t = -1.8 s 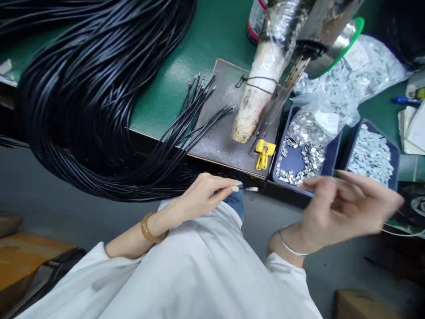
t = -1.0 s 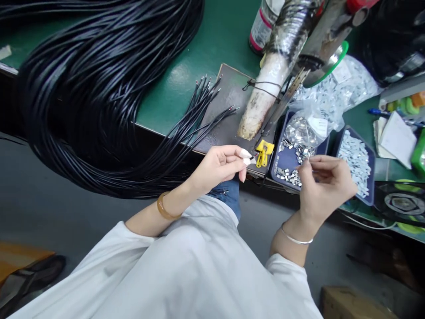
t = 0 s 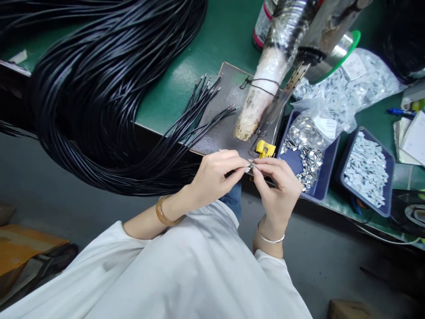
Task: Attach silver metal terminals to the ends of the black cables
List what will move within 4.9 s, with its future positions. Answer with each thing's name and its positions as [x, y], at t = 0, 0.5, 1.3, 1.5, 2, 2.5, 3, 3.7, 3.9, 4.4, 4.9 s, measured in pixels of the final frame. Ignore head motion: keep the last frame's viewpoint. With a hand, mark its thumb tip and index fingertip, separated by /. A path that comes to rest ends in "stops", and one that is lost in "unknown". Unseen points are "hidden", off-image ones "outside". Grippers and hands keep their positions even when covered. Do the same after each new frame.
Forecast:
black cable: [238, 168] [232, 161] [232, 156] [232, 154] [231, 154] [232, 153] [233, 154] [232, 153] [231, 154] [231, 159] [232, 156]
silver metal terminal: [252, 165] [264, 159] [251, 155] stops
left hand: [247, 168]/[249, 174] [253, 166]/[249, 166] [250, 158]/[249, 160] [249, 156]/[247, 159] [250, 156]/[248, 158] [246, 155]/[247, 159] [251, 156]/[248, 159] [250, 154]/[246, 158] [248, 155]/[247, 158] [248, 162]/[248, 160] [253, 157]/[248, 157]
right hand: [256, 169]/[252, 169] [267, 171]/[267, 165] [251, 164]/[252, 165] [252, 161]/[252, 161] [251, 160]/[252, 160] [250, 161]/[252, 163] [253, 161]/[255, 162] [254, 159]/[256, 161] [252, 161]/[254, 163] [273, 167]/[281, 162] [253, 162]/[257, 164]

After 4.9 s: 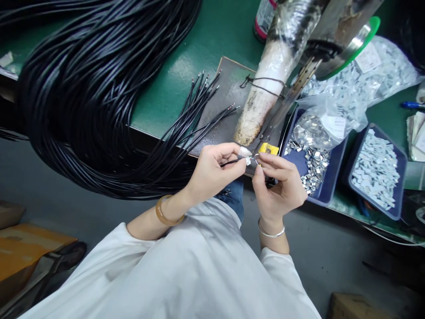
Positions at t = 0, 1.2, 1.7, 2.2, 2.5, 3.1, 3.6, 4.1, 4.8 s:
black cable: [233, 161] [233, 160] [233, 161] [235, 169] [231, 172] [230, 174] [232, 163] [232, 161] [224, 190]
silver metal terminal: [255, 157] [255, 157] [254, 160] [259, 167] [255, 173] [256, 169] [255, 160] [256, 160] [247, 200]
left hand: [255, 163]/[250, 162] [250, 162]/[252, 163] [249, 164]/[250, 166] [249, 173]/[252, 171] [246, 174]/[245, 185] [245, 176]/[254, 171] [248, 164]/[248, 166] [247, 162]/[250, 161] [236, 194]/[240, 191]
right hand: [255, 168]/[260, 171] [254, 166]/[256, 168] [253, 167]/[257, 172] [259, 168]/[264, 169] [266, 176]/[267, 176] [275, 177]/[277, 175] [254, 168]/[255, 170] [253, 165]/[254, 167] [365, 216]/[411, 220]

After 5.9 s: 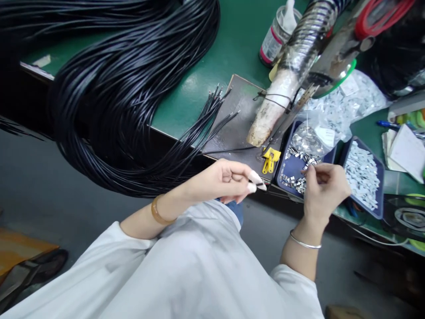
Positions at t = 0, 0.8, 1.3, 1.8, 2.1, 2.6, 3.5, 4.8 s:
black cable: [247, 179] [245, 170] [246, 173] [243, 168] [243, 167] [244, 170] [242, 161] [242, 159]
silver metal terminal: [306, 168] [261, 168] [262, 171] [261, 170] [266, 164] [265, 159] [260, 158] [261, 157]
left hand: [259, 192]/[257, 187] [265, 176]/[258, 176] [265, 175]/[256, 177] [267, 173]/[259, 169] [260, 171]/[258, 169] [259, 174]/[256, 173] [261, 163]/[260, 162] [258, 161]/[257, 164]
right hand: [310, 166]/[311, 171] [262, 172]/[262, 171] [262, 175]/[262, 175] [263, 176]/[267, 177] [267, 171]/[268, 170] [269, 172]/[270, 171] [261, 167]/[263, 168] [260, 164]/[263, 165]

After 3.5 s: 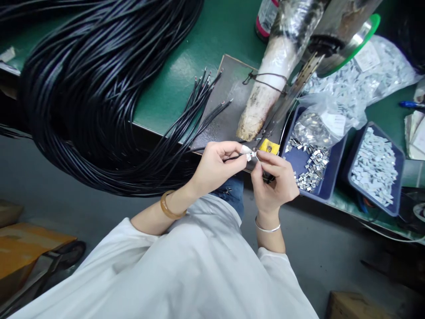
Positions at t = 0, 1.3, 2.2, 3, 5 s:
black cable: [233, 158] [234, 156] [234, 156] [232, 168] [233, 191]
silver metal terminal: [254, 154] [255, 152] [257, 154] [256, 168] [253, 193]
left hand: [254, 160]/[254, 159] [251, 157]/[250, 161] [252, 157]/[252, 158] [249, 174]/[250, 175] [238, 192]/[239, 194]
right hand: [255, 164]/[256, 166] [255, 160]/[257, 162] [257, 161]/[260, 163] [261, 167]/[261, 167] [358, 201]/[373, 192]

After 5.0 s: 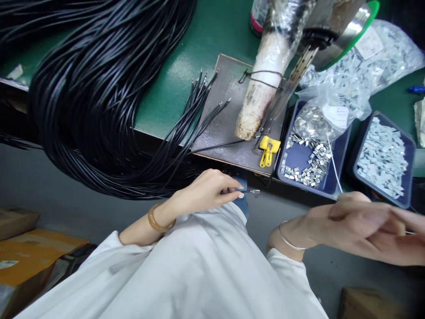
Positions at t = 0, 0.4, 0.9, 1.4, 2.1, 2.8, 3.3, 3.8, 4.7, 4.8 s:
black cable: hidden [199, 119] [229, 221] [232, 164] [241, 169] [233, 165] [233, 164] [235, 158] [234, 154] [234, 153]
silver metal terminal: hidden hidden [322, 150] [255, 159] [256, 164] [259, 162] [255, 164] [255, 155] [256, 150] [256, 150]
left hand: [240, 191]/[242, 192] [197, 125]/[197, 128] [237, 238]/[244, 234] [252, 168]/[243, 167] [252, 172]/[255, 173] [251, 168]/[247, 168] [251, 168]/[245, 168] [255, 160]/[252, 160] [252, 155]/[254, 156] [252, 155]/[254, 155]
right hand: [363, 195]/[378, 185] [310, 156]/[317, 158] [316, 153]/[322, 160] [260, 166]/[260, 167] [257, 169]/[256, 169] [266, 170]/[268, 169] [264, 169]/[268, 171] [255, 165]/[257, 167] [256, 159]/[257, 160] [256, 159]/[257, 161]

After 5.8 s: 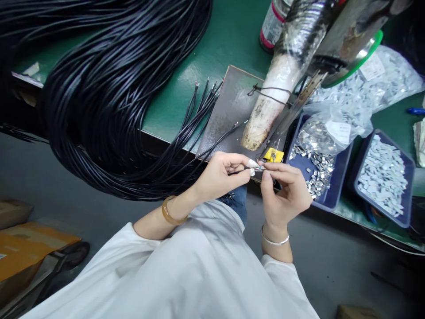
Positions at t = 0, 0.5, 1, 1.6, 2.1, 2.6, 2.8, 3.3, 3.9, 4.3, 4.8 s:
black cable: [238, 171] [239, 180] [238, 166] [238, 165] [244, 191] hidden hidden hidden hidden hidden hidden
black cable: hidden hidden hidden hidden [222, 139] [214, 111] [219, 151] [239, 177] [242, 178] [239, 172] [237, 168]
silver metal terminal: [261, 167] [263, 174] [262, 165] [260, 162] [263, 194] hidden hidden hidden hidden hidden hidden
left hand: [256, 175]/[257, 176] [257, 182]/[266, 180] [257, 169]/[260, 169] [257, 165]/[259, 168] [255, 196]/[259, 196] [216, 123]/[214, 120] [225, 158]/[230, 156] [260, 184]/[251, 183] [262, 191]/[258, 188] [261, 181]/[261, 179] [257, 176]/[257, 179]
right hand: [264, 173]/[266, 174] [262, 177]/[263, 179] [264, 173]/[267, 173] [260, 169]/[263, 171] [327, 199]/[342, 194] [307, 170]/[311, 175] [304, 168]/[308, 173] [271, 181]/[273, 186] [263, 183]/[261, 182] [278, 182]/[275, 179] [263, 179]/[265, 179]

